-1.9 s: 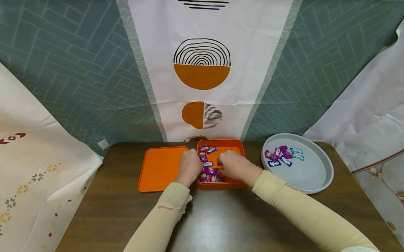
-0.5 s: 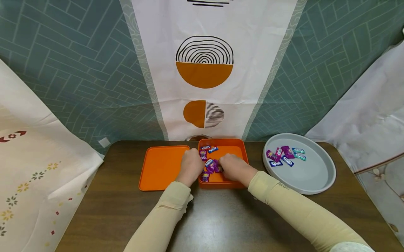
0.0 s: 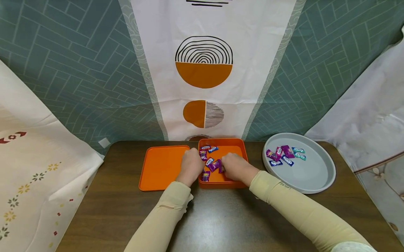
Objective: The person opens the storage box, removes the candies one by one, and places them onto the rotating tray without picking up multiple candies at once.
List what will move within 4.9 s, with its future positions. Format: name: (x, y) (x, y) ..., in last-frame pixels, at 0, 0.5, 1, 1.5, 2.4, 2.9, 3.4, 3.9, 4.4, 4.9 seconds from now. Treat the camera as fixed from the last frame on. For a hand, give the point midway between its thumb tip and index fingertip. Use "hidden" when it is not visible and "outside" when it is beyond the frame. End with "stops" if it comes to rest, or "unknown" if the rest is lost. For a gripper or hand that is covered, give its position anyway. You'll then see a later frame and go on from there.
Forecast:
purple wrapped candy: (221, 169) (224, 167) (235, 155) (262, 149) (287, 162) (287, 161) (286, 160) (289, 162) (291, 165) (291, 165)
right hand: (222, 171) (227, 169) (235, 160) (262, 154) (292, 166) (291, 163) (288, 163) (269, 151) (224, 151) (214, 163)

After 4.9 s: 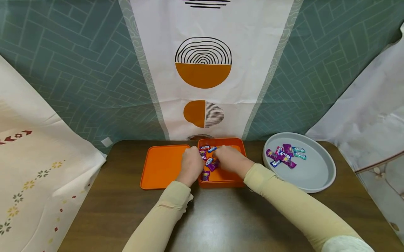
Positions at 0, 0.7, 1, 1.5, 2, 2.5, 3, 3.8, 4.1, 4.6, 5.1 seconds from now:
purple wrapped candy: (213, 166) (212, 166) (212, 167) (214, 166) (219, 163) (225, 161) (249, 149) (278, 163) (277, 166) (276, 163) hidden
right hand: (215, 162) (213, 167) (213, 168) (213, 168) (214, 168) (224, 162) (246, 152) (279, 167) (277, 169) (276, 166) (268, 158)

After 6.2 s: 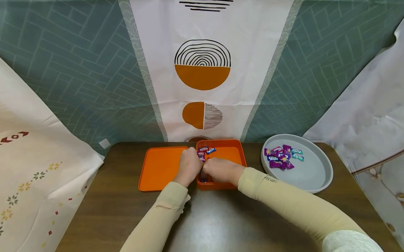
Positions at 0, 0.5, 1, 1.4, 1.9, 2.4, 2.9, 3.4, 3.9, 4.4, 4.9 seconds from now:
purple wrapped candy: (203, 178) (204, 178) (204, 179) (207, 176) (214, 173) (241, 153) (270, 151) (282, 165) (279, 171) stops
right hand: (205, 180) (205, 180) (205, 177) (209, 177) (213, 174) (240, 156) (271, 155) (279, 167) (279, 174) (277, 174) (266, 163)

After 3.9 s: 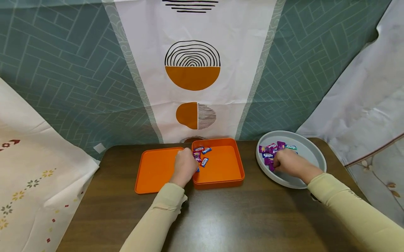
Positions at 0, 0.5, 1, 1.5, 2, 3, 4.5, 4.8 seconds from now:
small red and white candy: (205, 162) (205, 162) (205, 162) (205, 162) (205, 162) (203, 163) (218, 161) (234, 155)
right hand: (274, 171) (271, 171) (260, 160) (224, 151) (206, 160) (204, 168) (216, 164) (230, 158)

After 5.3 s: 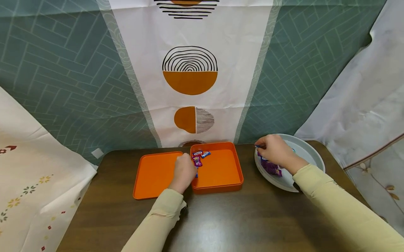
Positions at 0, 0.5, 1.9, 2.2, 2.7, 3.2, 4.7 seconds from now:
small red and white candy: (258, 146) (288, 148) (290, 161) stops
right hand: (254, 148) (287, 150) (292, 157) (282, 149) (235, 141) (210, 152) (204, 163)

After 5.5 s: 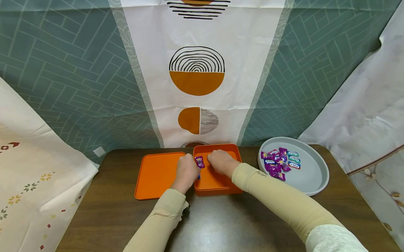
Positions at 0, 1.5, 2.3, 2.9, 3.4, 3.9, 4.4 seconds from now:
small blue and white candy: hidden (237, 154) (293, 144) (309, 162) (309, 163) (312, 167) hidden
right hand: (210, 165) (234, 158) (291, 146) (308, 161) (308, 162) (304, 156) (273, 141)

